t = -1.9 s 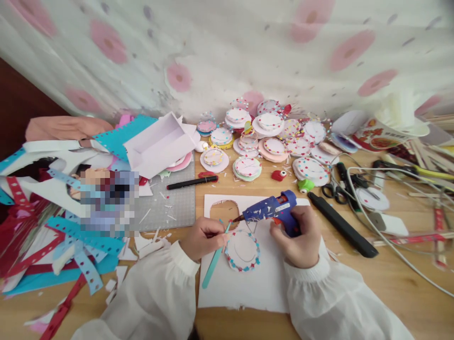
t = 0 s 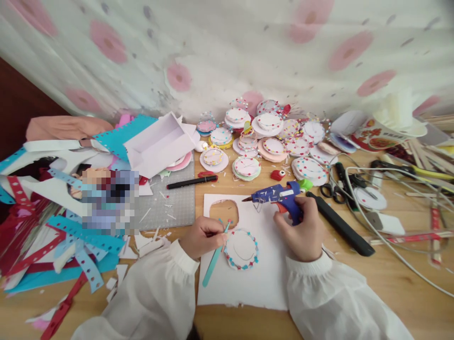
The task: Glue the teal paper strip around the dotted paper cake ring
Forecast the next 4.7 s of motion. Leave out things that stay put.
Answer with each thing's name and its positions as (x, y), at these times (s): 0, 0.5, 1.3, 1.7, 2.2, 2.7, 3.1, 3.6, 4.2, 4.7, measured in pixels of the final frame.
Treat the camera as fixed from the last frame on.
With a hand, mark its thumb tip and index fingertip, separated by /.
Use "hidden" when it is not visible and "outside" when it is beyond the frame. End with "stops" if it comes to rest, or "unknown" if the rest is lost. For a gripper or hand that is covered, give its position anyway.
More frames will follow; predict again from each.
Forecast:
blue hot glue gun: (280, 195) (267, 195) stops
teal tweezers: (215, 257) (245, 257) (304, 227) (277, 222) (270, 223) (270, 223) (267, 223) stops
left hand: (229, 235)/(212, 250) (245, 226)/(230, 247) (244, 225)/(243, 238) (232, 239)/(235, 241) (229, 235)/(231, 239) (230, 236)/(230, 239) (230, 237)/(230, 240) stops
right hand: (275, 210)/(289, 202) (263, 240)/(271, 226) (291, 223)/(293, 224) (272, 222)/(271, 225) (266, 224)/(265, 227) stops

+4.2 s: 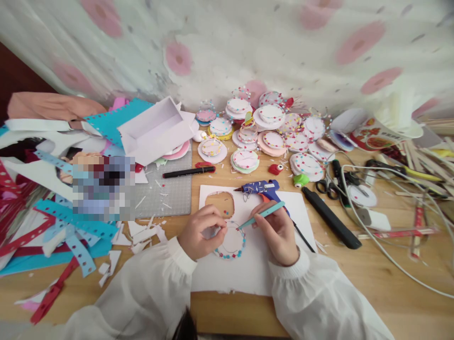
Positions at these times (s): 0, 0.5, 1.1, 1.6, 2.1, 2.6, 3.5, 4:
teal tweezers: (261, 214) (261, 214) (264, 213) (266, 212) (255, 216) (253, 223) (258, 234) (256, 221)
white paper cake ring with red and teal dots: (229, 241) (229, 241) (230, 243) (234, 253) (231, 249) (231, 249) (231, 249) (218, 235)
left hand: (225, 227)/(226, 232) (226, 228)/(227, 233) (227, 229)/(227, 234) (233, 242)/(237, 240) (221, 218)/(225, 215) (219, 216)/(220, 219) (214, 216)/(213, 223) (204, 210)/(203, 221)
right hand: (257, 214)/(257, 216) (258, 214)/(258, 216) (261, 213)/(261, 215) (258, 215)/(259, 209) (250, 221)/(251, 214) (246, 227)/(247, 220) (248, 234)/(249, 231) (253, 224)/(251, 220)

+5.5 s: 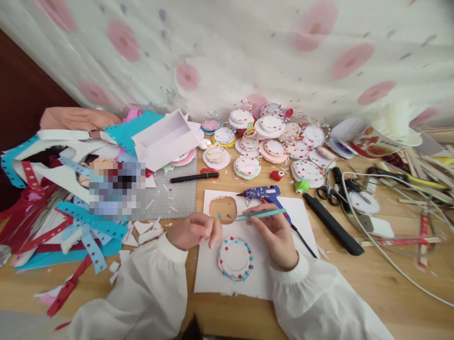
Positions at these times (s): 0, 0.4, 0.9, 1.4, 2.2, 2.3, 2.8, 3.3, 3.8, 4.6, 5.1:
teal tweezers: (261, 214) (252, 222) (243, 221) (261, 223) (258, 223) (257, 223) (259, 224) (256, 224) (257, 222) (236, 244) (210, 234)
left hand: (216, 235)/(200, 247) (176, 191)/(179, 199) (187, 191)/(189, 180) (219, 213)/(220, 215) (226, 223)/(225, 220) (227, 223)/(226, 220) (228, 224)/(226, 221) (227, 223)/(226, 222) (226, 220)/(227, 219) (219, 213)/(220, 229) (210, 208)/(212, 219)
right hand: (259, 216)/(258, 212) (239, 223)/(242, 221) (231, 220)/(232, 219) (246, 222)/(254, 222) (246, 223)/(253, 223) (245, 223)/(251, 223) (247, 222)/(253, 224) (244, 223)/(250, 222) (245, 221)/(252, 220) (231, 231)/(222, 233) (245, 236)/(238, 230)

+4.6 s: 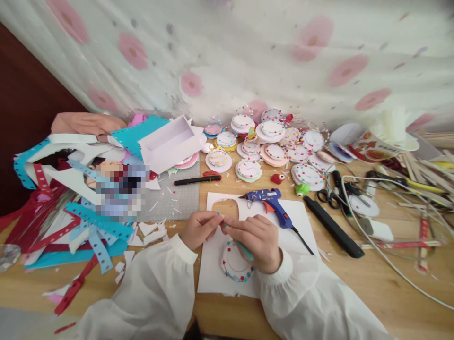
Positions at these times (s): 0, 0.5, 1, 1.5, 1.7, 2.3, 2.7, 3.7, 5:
blue hot glue gun: (267, 195) (267, 195) (267, 195) (267, 196) (269, 196) (263, 205) (263, 206) (264, 206) (270, 194)
teal tweezers: (240, 245) (214, 235) (210, 238) (210, 245) (211, 244) (214, 244) (215, 243) (216, 242) (245, 247)
white paper cake ring with red and teal dots: (238, 261) (238, 261) (235, 253) (239, 247) stops
left hand: (222, 215)/(224, 231) (214, 209)/(216, 221) (216, 211)/(215, 225) (225, 220)/(217, 236) (225, 220)/(216, 236) (226, 221)/(220, 237) (228, 221)/(222, 236) (227, 221)/(223, 236) (248, 210)/(241, 224)
right hand: (235, 232)/(226, 234) (248, 237)/(241, 231) (247, 238)/(254, 250) (266, 212)/(281, 203) (269, 212)/(279, 204) (264, 221)/(278, 212) (264, 220)/(277, 212) (264, 221)/(277, 212) (247, 233)/(236, 231)

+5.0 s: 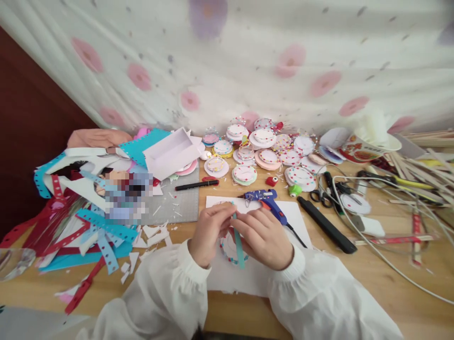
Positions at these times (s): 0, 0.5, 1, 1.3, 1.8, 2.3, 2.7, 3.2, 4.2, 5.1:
teal tweezers: (238, 239) (270, 225) (261, 227) (258, 229) (256, 230) (256, 229) (256, 229) (256, 229) (256, 228) (267, 222)
left hand: (239, 206)/(234, 220) (227, 213)/(228, 216) (236, 261)/(240, 226) (237, 257)/(239, 229) (238, 256)/(237, 230) (237, 257)/(237, 230) stops
right hand: (239, 227)/(229, 225) (257, 218)/(261, 218) (247, 223)/(254, 223) (246, 224)/(253, 225) (244, 225)/(252, 227) (244, 224)/(252, 227) (244, 225)/(251, 229) (244, 225)/(252, 228) (246, 224)/(254, 227) (260, 216)/(269, 220)

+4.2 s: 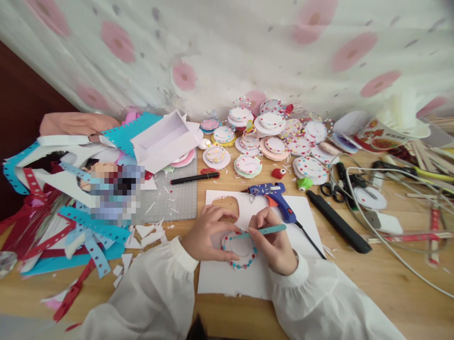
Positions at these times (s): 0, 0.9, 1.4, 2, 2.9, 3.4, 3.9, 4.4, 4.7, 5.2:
teal tweezers: (264, 230) (276, 223) (268, 216) (278, 212) (265, 219) (260, 222) (260, 220) (261, 221) (270, 221) (220, 236)
white paper cake ring with red and teal dots: (239, 248) (237, 247) (239, 237) (238, 241) (236, 253) stops
left hand: (240, 263)/(239, 233) (241, 261)/(239, 234) (194, 200)/(213, 199) (231, 240)/(232, 254) (211, 208)/(218, 222) (226, 220)/(228, 218) (226, 220)/(229, 220) (228, 220)/(230, 222) (229, 219)/(232, 223) (213, 206)/(213, 221)
right hand: (252, 226)/(260, 229) (267, 216)/(277, 221) (258, 214)/(259, 212) (270, 209)/(270, 207) (250, 219)/(250, 217) (250, 221)/(252, 219) (252, 219)/(253, 219) (254, 218)/(254, 219) (258, 219)/(258, 217) (236, 229)/(219, 230)

